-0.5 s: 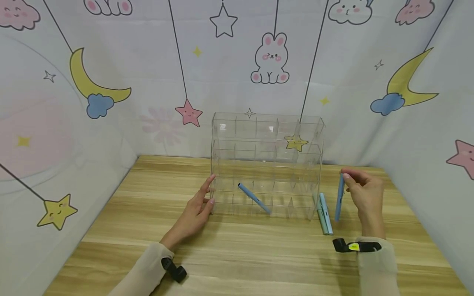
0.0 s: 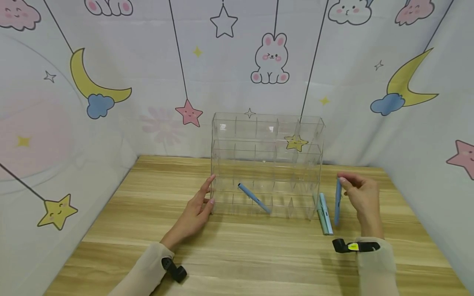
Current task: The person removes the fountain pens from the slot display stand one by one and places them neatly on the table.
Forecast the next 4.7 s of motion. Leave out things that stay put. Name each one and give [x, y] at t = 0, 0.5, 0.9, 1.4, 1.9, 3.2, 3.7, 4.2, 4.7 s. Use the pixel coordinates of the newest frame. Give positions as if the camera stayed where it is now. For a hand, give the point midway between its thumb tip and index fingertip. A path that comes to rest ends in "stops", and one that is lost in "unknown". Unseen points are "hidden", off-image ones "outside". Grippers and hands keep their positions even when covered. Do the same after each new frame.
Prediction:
blue fountain pen: [338, 201] [336, 203] [336, 206] [336, 209] [335, 211] stops
right hand: [333, 175] [332, 177] [331, 179] [330, 181] [328, 184] [324, 191] [323, 192] [324, 191] [328, 184]

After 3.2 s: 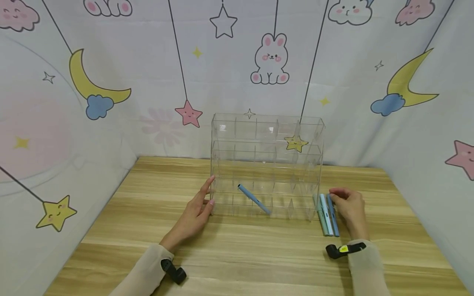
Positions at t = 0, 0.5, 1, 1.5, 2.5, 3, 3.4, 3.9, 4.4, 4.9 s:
right hand: [324, 192] [324, 192] [324, 192] [329, 185] [324, 163] [301, 169] [288, 173] [276, 178] [267, 183] [259, 186]

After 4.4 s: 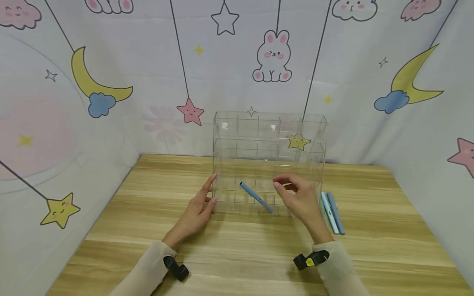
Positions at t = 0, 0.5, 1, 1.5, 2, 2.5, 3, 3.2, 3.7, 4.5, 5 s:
blue fountain pen: [256, 197] [256, 197] [256, 197] [256, 197] [256, 196] [256, 197] [256, 197] [257, 195] [258, 191] [273, 184] [280, 184]
right hand: [269, 181] [261, 184] [256, 188] [252, 189] [248, 192] [247, 193] [248, 192] [249, 191] [251, 187] [266, 176] [272, 173]

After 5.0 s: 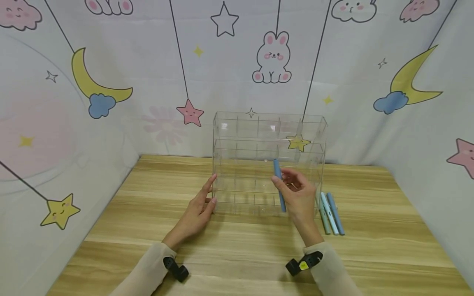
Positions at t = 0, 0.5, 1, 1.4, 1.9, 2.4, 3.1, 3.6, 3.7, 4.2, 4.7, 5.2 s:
blue fountain pen: [280, 185] [286, 186] [294, 185] [303, 183] [315, 181] [327, 180] [341, 179] [346, 180] [349, 181] [348, 184] [353, 187] [348, 194]
right hand: [272, 173] [278, 172] [286, 170] [294, 169] [305, 166] [317, 164] [332, 163] [336, 166] [338, 167] [338, 170] [341, 173] [333, 181]

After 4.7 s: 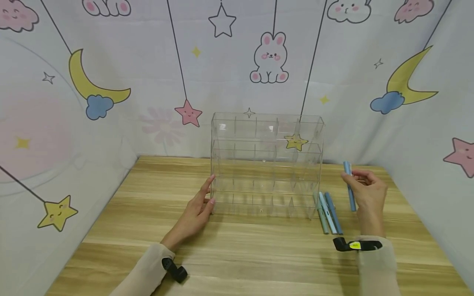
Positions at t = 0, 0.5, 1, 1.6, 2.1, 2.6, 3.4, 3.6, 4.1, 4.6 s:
blue fountain pen: [350, 187] [345, 193] [344, 198] [343, 205] [342, 209] [339, 211] stops
right hand: [339, 172] [331, 180] [331, 186] [332, 194] [330, 198] [329, 200] [331, 200] [331, 200] [332, 193] [326, 183]

